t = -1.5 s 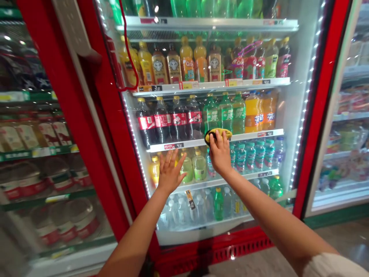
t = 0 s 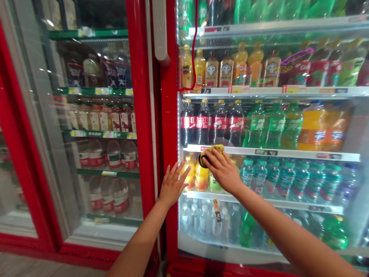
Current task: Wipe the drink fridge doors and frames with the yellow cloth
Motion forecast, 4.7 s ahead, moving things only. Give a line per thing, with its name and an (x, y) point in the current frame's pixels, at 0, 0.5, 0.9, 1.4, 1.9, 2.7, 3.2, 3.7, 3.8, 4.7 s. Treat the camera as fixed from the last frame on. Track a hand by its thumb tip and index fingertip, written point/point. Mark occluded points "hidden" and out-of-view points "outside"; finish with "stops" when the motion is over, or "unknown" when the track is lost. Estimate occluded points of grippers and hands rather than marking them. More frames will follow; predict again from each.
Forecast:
yellow cloth with black edge: (211, 155) (189, 163) (182, 167) (179, 164) (171, 150) (174, 142) (186, 136) (201, 137) (197, 148) (249, 137)
left hand: (185, 182)/(190, 168) (175, 186)/(175, 167) (175, 189)/(172, 170) (175, 189)/(171, 170) (172, 182)/(167, 164) (167, 176)/(164, 160) (176, 168)/(172, 153) (184, 162)/(181, 148) (186, 163)/(183, 149) (217, 158)/(220, 143)
right hand: (211, 168)/(201, 159) (190, 175)/(182, 170) (184, 181)/(175, 178) (181, 175)/(172, 175) (173, 163)/(165, 164) (175, 157)/(166, 152) (184, 151)/(175, 144) (199, 152)/(191, 143) (199, 163)/(189, 155) (243, 152)/(236, 139)

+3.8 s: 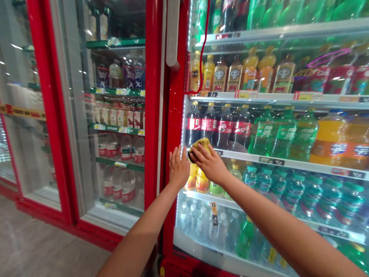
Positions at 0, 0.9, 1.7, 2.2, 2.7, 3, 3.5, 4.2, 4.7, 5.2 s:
yellow cloth with black edge: (199, 148) (252, 143) (282, 161) (288, 166) (317, 170) (364, 172) outside outside outside outside
left hand: (188, 162)/(186, 148) (218, 161)/(223, 146) (244, 165)/(248, 150) (264, 173)/(274, 158) (280, 179)/(294, 165) (290, 180)/(304, 164) (311, 182)/(326, 164) (336, 184)/(364, 168) (365, 187)/outside outside
right hand: (200, 163)/(191, 155) (245, 157)/(239, 144) (280, 175)/(267, 163) (283, 179)/(272, 165) (310, 185)/(301, 167) (340, 184)/(348, 164) (368, 182)/outside outside outside outside

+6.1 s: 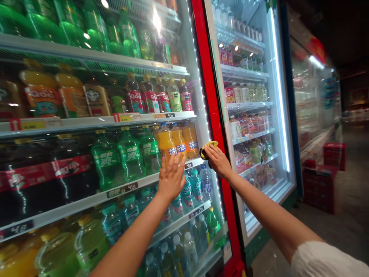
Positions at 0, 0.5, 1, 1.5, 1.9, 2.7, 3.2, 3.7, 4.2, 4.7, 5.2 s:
yellow cloth with black edge: (209, 148) (201, 152) (182, 154) (152, 156) (139, 144) (101, 182) (57, 184) (16, 183) outside outside outside
left hand: (186, 175)/(187, 157) (169, 177)/(167, 157) (154, 186)/(152, 165) (125, 187)/(121, 166) (109, 192)/(101, 169) (54, 221)/(47, 194) (30, 230)/(22, 201) outside outside outside outside
right hand: (209, 157)/(201, 149) (201, 160)/(193, 155) (179, 167)/(172, 161) (151, 169)/(140, 164) (134, 159)/(124, 148) (101, 198)/(83, 200) (58, 211)/(22, 208) (4, 214)/outside outside outside outside

